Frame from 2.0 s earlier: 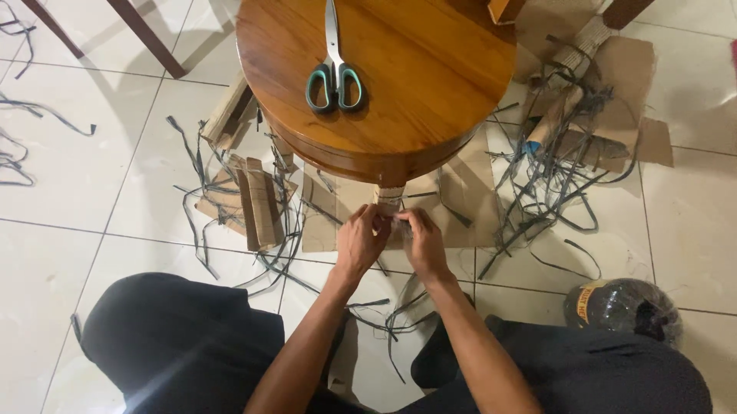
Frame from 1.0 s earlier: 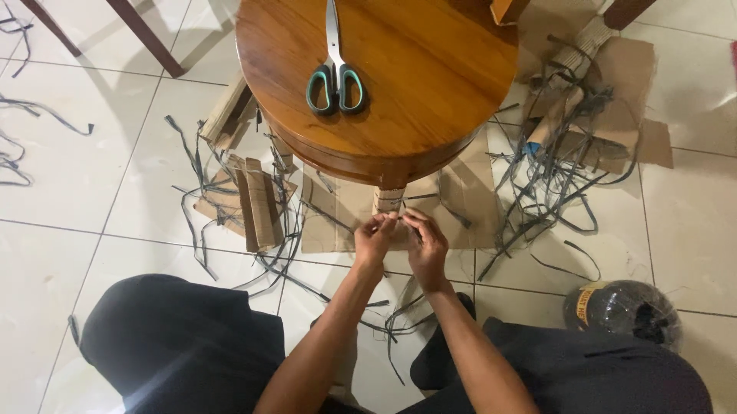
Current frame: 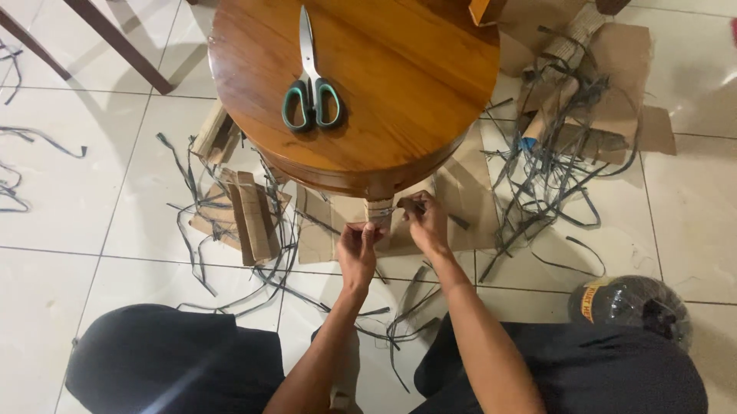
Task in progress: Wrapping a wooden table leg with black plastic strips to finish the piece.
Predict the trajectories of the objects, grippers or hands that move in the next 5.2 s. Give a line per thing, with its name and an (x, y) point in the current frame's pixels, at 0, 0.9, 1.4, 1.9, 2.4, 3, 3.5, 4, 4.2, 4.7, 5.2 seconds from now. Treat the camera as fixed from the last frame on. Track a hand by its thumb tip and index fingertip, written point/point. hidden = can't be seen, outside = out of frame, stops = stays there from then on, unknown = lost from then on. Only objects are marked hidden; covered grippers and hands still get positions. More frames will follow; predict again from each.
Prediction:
left hand: (370, 222)/(372, 227) (386, 219)/(385, 224) (384, 217)/(384, 222) (384, 216)/(383, 221) (384, 217)/(381, 222) (383, 217)/(384, 223) (381, 215)/(382, 220) (382, 217)/(383, 221) (382, 220)/(382, 224) (385, 218)/(384, 223) (391, 219)/(387, 218)
right hand: (405, 201)/(403, 205) (398, 211)/(398, 215) (394, 230)/(386, 234) (388, 226)/(380, 237) (389, 226)/(387, 234) (395, 227)/(390, 235) (384, 232)/(378, 241) (384, 226)/(381, 232) (388, 224)/(386, 223) (393, 216)/(389, 220) (396, 212)/(392, 219)

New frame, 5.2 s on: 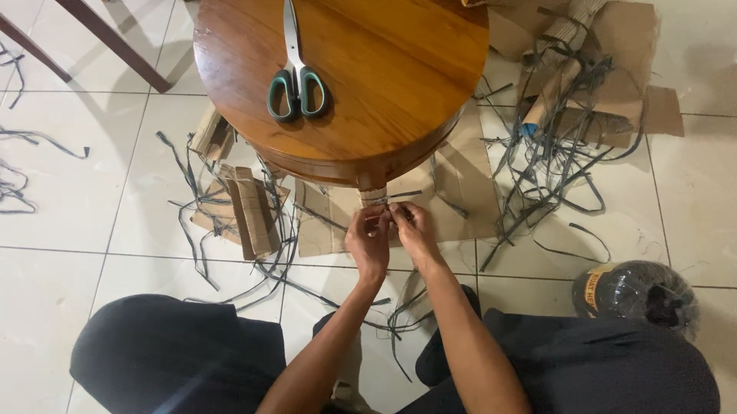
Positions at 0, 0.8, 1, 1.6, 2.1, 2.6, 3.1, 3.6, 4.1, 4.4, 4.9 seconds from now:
short black plastic strip: (336, 225) (336, 225) (336, 225) (336, 225) (336, 225) (325, 239) (375, 250) (393, 231) (375, 204) (359, 205) (361, 217)
left hand: (388, 212)/(384, 211) (371, 209)/(372, 212) (366, 218)/(364, 216) (360, 279)/(357, 270) (363, 273)/(361, 269) (358, 264)/(359, 264) (383, 302)/(391, 302) (359, 261)/(362, 251) (356, 201)/(358, 204) (351, 221)/(356, 224) (358, 230)/(361, 238)
right hand: (394, 205)/(390, 212) (403, 195)/(400, 206) (413, 198)/(403, 206) (371, 290)/(373, 271) (373, 298)/(376, 276) (348, 303)/(348, 279) (383, 256)/(380, 255) (416, 219)/(430, 206) (392, 202)/(390, 200) (387, 215)/(387, 216) (376, 230)/(376, 232)

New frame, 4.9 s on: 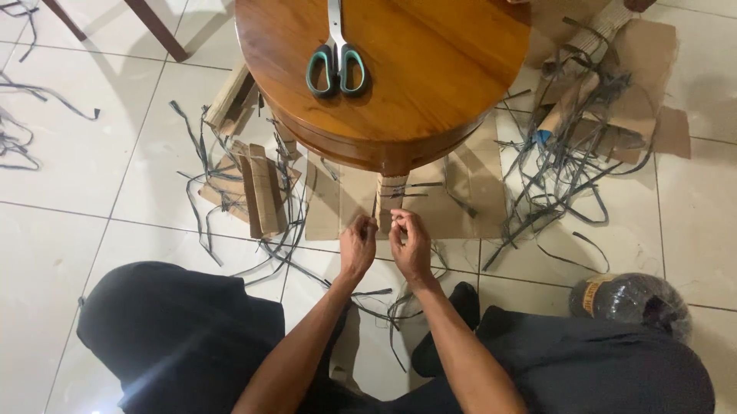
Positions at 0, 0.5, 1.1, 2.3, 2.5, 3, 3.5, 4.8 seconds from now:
short black plastic strip: (379, 209) (376, 207) (380, 213) (393, 215) (394, 212) (395, 212) (396, 215) (403, 200)
left hand: (373, 222)/(375, 231) (374, 226)/(375, 236) (382, 228)/(384, 234) (387, 228)/(387, 229) (391, 221)/(390, 212) (397, 220)/(385, 218) (392, 217)/(397, 213) (391, 208)/(388, 215)
right hand: (394, 223)/(395, 225) (388, 214)/(386, 206) (380, 224)/(370, 215) (405, 206)/(398, 214) (403, 207)/(399, 215) (400, 217)/(399, 217) (401, 217)/(400, 216) (416, 195)/(418, 191)

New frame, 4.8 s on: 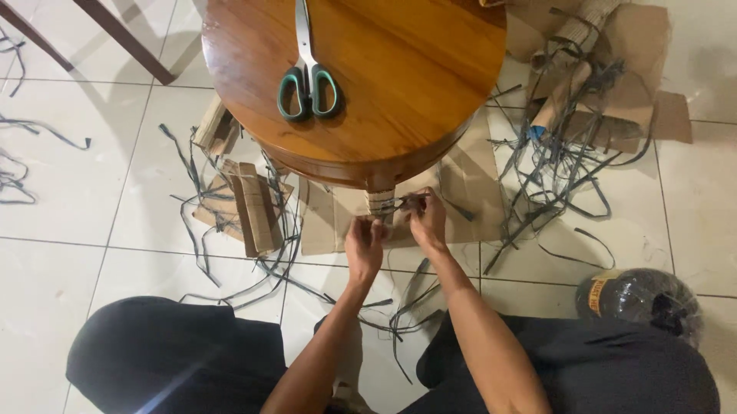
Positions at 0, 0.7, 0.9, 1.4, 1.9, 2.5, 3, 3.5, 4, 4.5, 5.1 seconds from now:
right hand: (405, 204)/(408, 200) (401, 208)/(401, 216) (405, 205)/(401, 217) (399, 220)/(396, 225) (391, 217)/(397, 216) (396, 221)/(399, 222) (392, 215)/(395, 217) (393, 215)/(389, 213) stops

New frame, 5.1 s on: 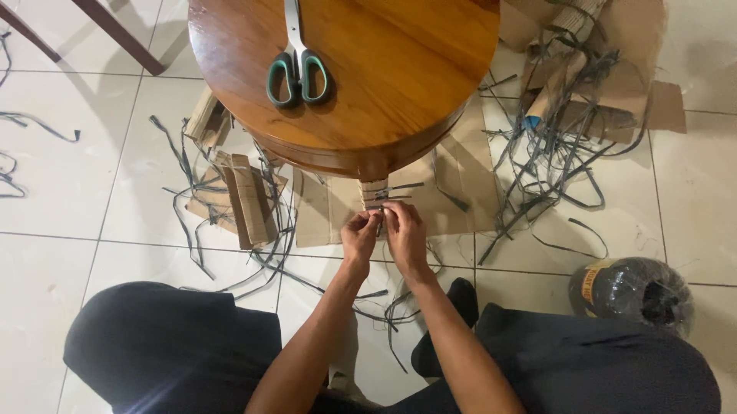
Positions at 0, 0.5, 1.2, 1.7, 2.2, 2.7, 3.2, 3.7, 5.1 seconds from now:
long black plastic strip: (390, 313) (390, 313) (390, 313) (390, 313) (390, 313) (390, 313) (390, 313) (382, 306) (380, 290)
left hand: (380, 214)/(381, 217) (377, 212)/(381, 216) (364, 215)/(380, 219) (377, 217)/(377, 214) (381, 209)/(381, 214) (365, 223)/(365, 221) (357, 278)/(357, 276) (366, 304)/(364, 298) (366, 234)/(368, 237)
right hand: (386, 211)/(382, 207) (383, 218)/(378, 206) (381, 210)/(380, 211) (391, 207)/(386, 212) (391, 203)/(392, 210) (402, 204)/(401, 208) (408, 263)/(406, 266) (427, 259)/(422, 262) (373, 247)/(368, 248)

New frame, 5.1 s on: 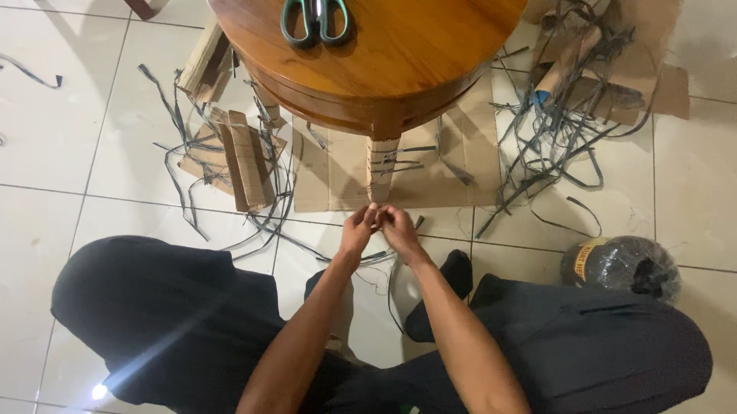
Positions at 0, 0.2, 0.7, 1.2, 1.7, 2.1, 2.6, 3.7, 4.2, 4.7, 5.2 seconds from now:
long black plastic strip: (395, 255) (394, 258) (406, 238) (403, 217) (388, 210) (378, 241) (397, 254) (395, 234) (391, 219) (386, 216) (390, 213)
left hand: (373, 205)/(372, 208) (353, 209)/(362, 214) (321, 212)/(332, 216) (357, 178)/(360, 178) (359, 185)/(360, 188) (369, 206)/(372, 204) (369, 210)/(373, 210) (373, 202)/(351, 187) (371, 189)/(369, 182) (373, 189)/(371, 191) (369, 194)/(371, 190)
right hand: (378, 218)/(372, 219) (362, 218)/(365, 231) (420, 208)/(420, 211) (402, 182)/(395, 176) (401, 190)/(399, 188) (393, 202)/(392, 202) (391, 204)/(390, 204) (390, 195)/(389, 197) (393, 202)/(393, 200) (387, 206)/(392, 201) (403, 199)/(403, 201)

